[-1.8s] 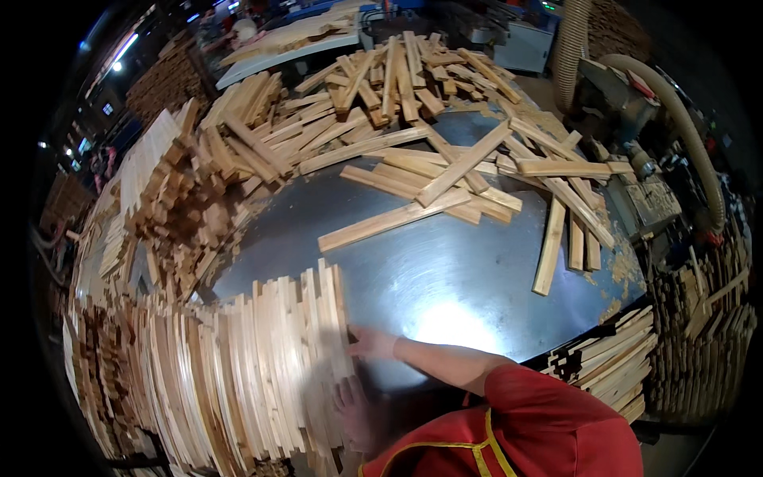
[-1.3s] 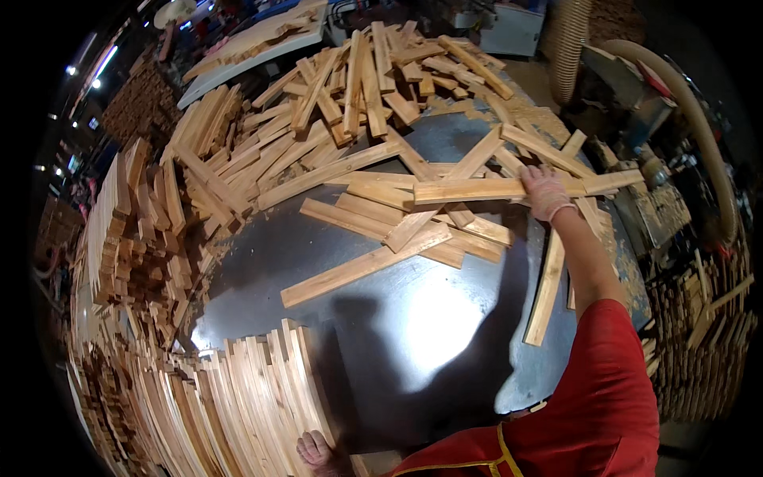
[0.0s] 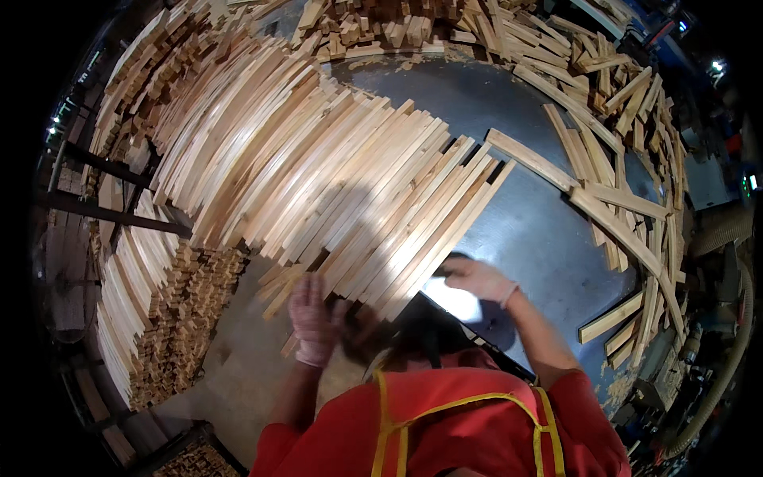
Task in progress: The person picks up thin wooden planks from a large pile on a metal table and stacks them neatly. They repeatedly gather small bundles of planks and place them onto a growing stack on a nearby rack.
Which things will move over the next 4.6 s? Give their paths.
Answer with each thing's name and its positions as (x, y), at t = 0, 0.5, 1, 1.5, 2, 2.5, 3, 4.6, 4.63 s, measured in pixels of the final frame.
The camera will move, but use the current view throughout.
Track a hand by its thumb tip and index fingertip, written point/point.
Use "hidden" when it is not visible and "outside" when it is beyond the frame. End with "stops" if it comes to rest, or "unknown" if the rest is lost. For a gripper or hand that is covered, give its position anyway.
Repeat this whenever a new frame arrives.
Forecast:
wide tan wooden plank: (632, 244) (583, 201) (472, 253) (411, 261) (548, 269) (587, 453) hidden hidden hidden
knotty brown wooden plank: hidden hidden hidden hidden hidden hidden hidden (519, 234) (537, 201)
left hand: (342, 304)/(321, 277) (413, 290)/(415, 270) (363, 343)/(353, 330) (390, 330)/(385, 327) (433, 293)/(440, 257) (404, 249)/(418, 215) (394, 259)/(405, 224) (433, 262)/(440, 251) (432, 263)/(439, 253)
right hand: (446, 283)/(451, 269) (577, 215)/(587, 195) (487, 224)/(488, 236) (456, 250)/(468, 237) (500, 302)/(506, 272) (553, 437)/(553, 438) (593, 386)/(606, 385) (494, 269)/(489, 260) (518, 243)/(512, 235)

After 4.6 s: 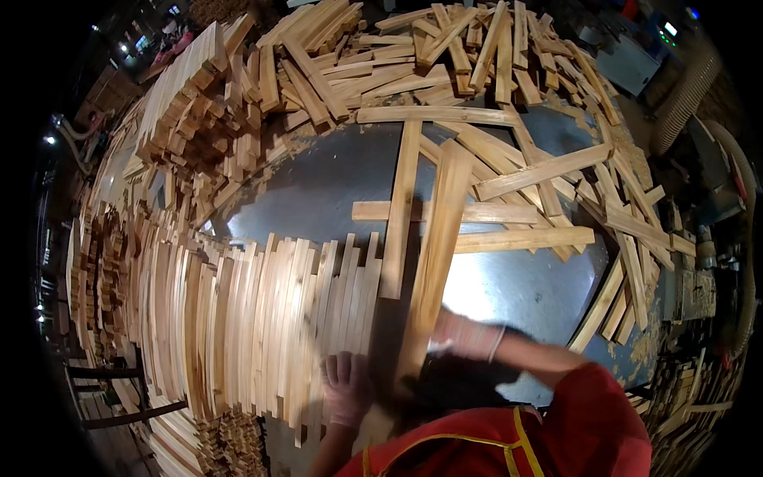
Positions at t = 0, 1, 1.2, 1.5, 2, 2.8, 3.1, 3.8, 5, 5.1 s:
light wooden plank: (401, 209) (454, 338) (394, 344) (374, 352) (374, 352) hidden hidden hidden hidden hidden
knotty brown wooden plank: (436, 256) (481, 252) (481, 252) (473, 243) (448, 266) (387, 384) (387, 384) hidden hidden hidden
pair of long wooden planks: hidden hidden hidden (594, 218) (575, 203) (503, 319) (475, 310) (404, 318) stops
left hand: (362, 373)/(362, 363) (368, 376)/(357, 355) (371, 377)/(357, 355) (370, 380)/(360, 356) (449, 356)/(423, 325) (381, 410)/(367, 393) (440, 407)/(418, 374) (429, 368)/(396, 350) (405, 388)/(391, 360) (405, 387)/(393, 357)
right hand: (435, 312)/(430, 302) (446, 350)/(458, 323) (386, 371)/(392, 356) (452, 323)/(464, 304) (547, 227)/(556, 202) (468, 262)/(477, 258) (465, 229)/(467, 237) (435, 285)/(428, 247) (428, 271)/(444, 239) (442, 256)/(459, 224)

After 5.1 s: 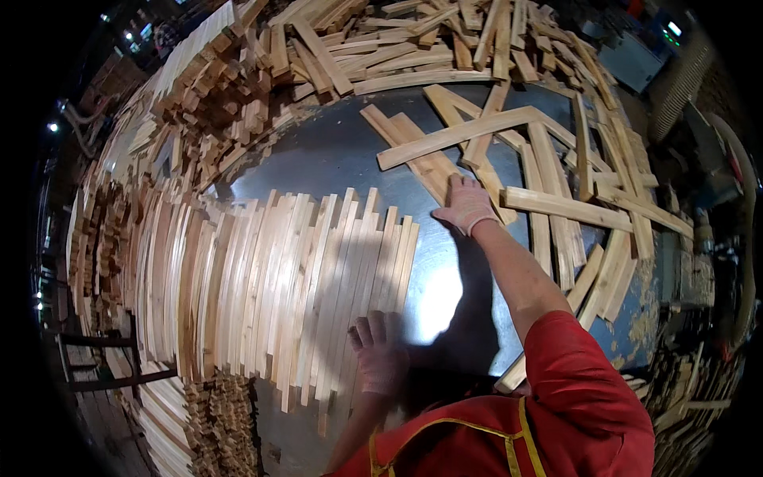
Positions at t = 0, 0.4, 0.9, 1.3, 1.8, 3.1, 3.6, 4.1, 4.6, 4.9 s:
bundle of pale wooden planks: hidden hidden hidden hidden hidden (436, 295) (447, 292) (395, 312) (394, 297) (394, 287)
pair of tan wooden planks: (427, 165) (486, 193) (438, 315) (410, 296) (410, 296) hidden hidden hidden hidden hidden
slim wooden plank: hidden hidden (576, 230) (576, 230) (516, 233) hidden hidden hidden hidden hidden
left hand: (397, 348)/(386, 315) (400, 348)/(386, 314) (422, 396)/(426, 376) (412, 367)/(399, 340) (407, 364)/(403, 344) (427, 298)/(390, 282) (393, 299)/(373, 254) (340, 362)/(337, 345) (402, 354)/(396, 333) (410, 340)/(390, 313)
right hand: (437, 215)/(454, 186) (504, 209)/(483, 213) (445, 364)/(441, 361) (467, 311)/(462, 296) (526, 225)/(529, 215) (448, 268)/(457, 253) (470, 280)/(480, 232) (450, 314)/(455, 290) (435, 215)/(437, 185) (416, 196)/(423, 174)

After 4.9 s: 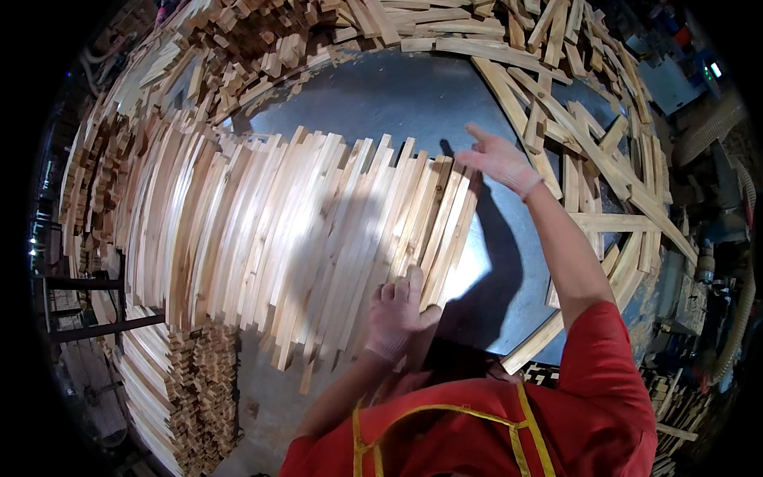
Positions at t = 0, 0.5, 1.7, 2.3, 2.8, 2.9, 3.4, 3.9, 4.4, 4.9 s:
bundle of pale wooden planks: (427, 244) (422, 246) (369, 250) (369, 250) (369, 250) (369, 250) (369, 250) (369, 250) (371, 268) (366, 261)
broad pale wooden plank: hidden hidden (466, 266) (458, 289) (613, 402) (600, 431) hidden hidden hidden hidden
left hand: (430, 304)/(415, 272) (431, 294)/(420, 267) (263, 270)/(258, 262) (308, 301)/(294, 271) (399, 296)/(407, 259) (393, 291)/(403, 257) (394, 306)/(404, 269) (268, 341)/(256, 336) (301, 337)/(311, 331) (300, 289)/(317, 303)
right hand: (464, 154)/(470, 136) (459, 177)/(469, 143) (477, 285)/(496, 263) (433, 345)/(443, 319) (567, 408)/(577, 403) (572, 426)/(577, 423) (584, 389)/(594, 384) (450, 313)/(464, 287) (462, 249)/(470, 248) (462, 250)/(465, 245)

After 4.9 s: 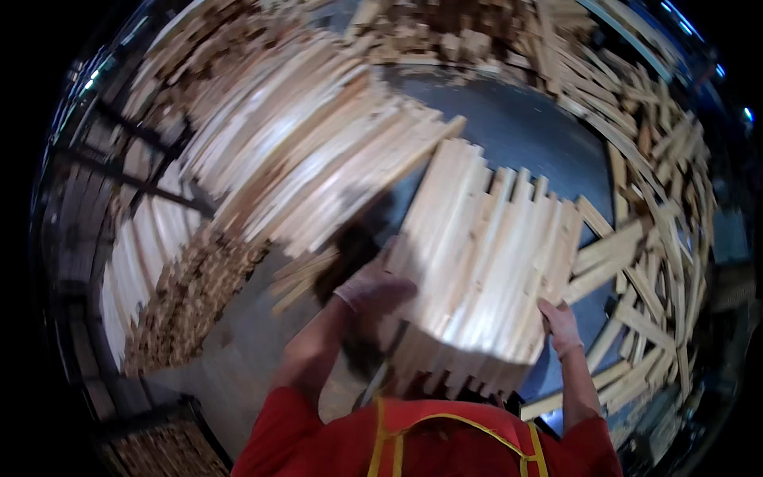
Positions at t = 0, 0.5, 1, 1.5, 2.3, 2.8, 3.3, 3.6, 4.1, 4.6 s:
bundle of pale wooden planks: (483, 268) (382, 307) (161, 318) (145, 284) (155, 215) (149, 216) (150, 219) (157, 219) (154, 222) (150, 219)
left hand: (401, 258)/(406, 279) (296, 379)/(266, 308) (190, 405)/(148, 378) (164, 346)/(157, 335) (158, 257)/(147, 252) (157, 256)/(143, 246) (150, 270)/(139, 257) stops
right hand: (543, 302)/(543, 300) (495, 342)/(499, 325) (256, 330)/(269, 295) (195, 260)/(201, 246) (199, 180)/(206, 160) (167, 236)/(172, 207) (176, 196)/(186, 178) (200, 184)/(215, 165) (189, 192)/(197, 172) (165, 217)/(176, 214)

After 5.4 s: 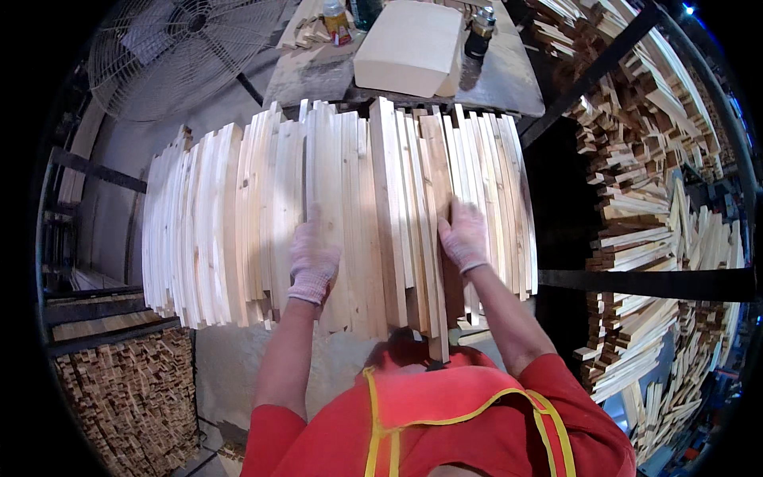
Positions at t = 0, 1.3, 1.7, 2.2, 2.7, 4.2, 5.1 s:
bundle of pale wooden planks: (423, 221) (422, 228) (422, 223) (411, 222) (417, 225) (504, 245) hidden
left hand: (329, 245)/(311, 205) (390, 257)/(380, 241) (405, 247)/(372, 210) (361, 225)/(321, 188) (343, 257)/(318, 216) (448, 338)/(472, 326) (618, 391)/(626, 377)
right hand: (434, 221)/(454, 193) (410, 252)/(445, 212) (412, 259)/(444, 210) (425, 253)/(442, 210) (429, 268)/(435, 238) (530, 404)/(541, 385) (577, 446)/(580, 439)

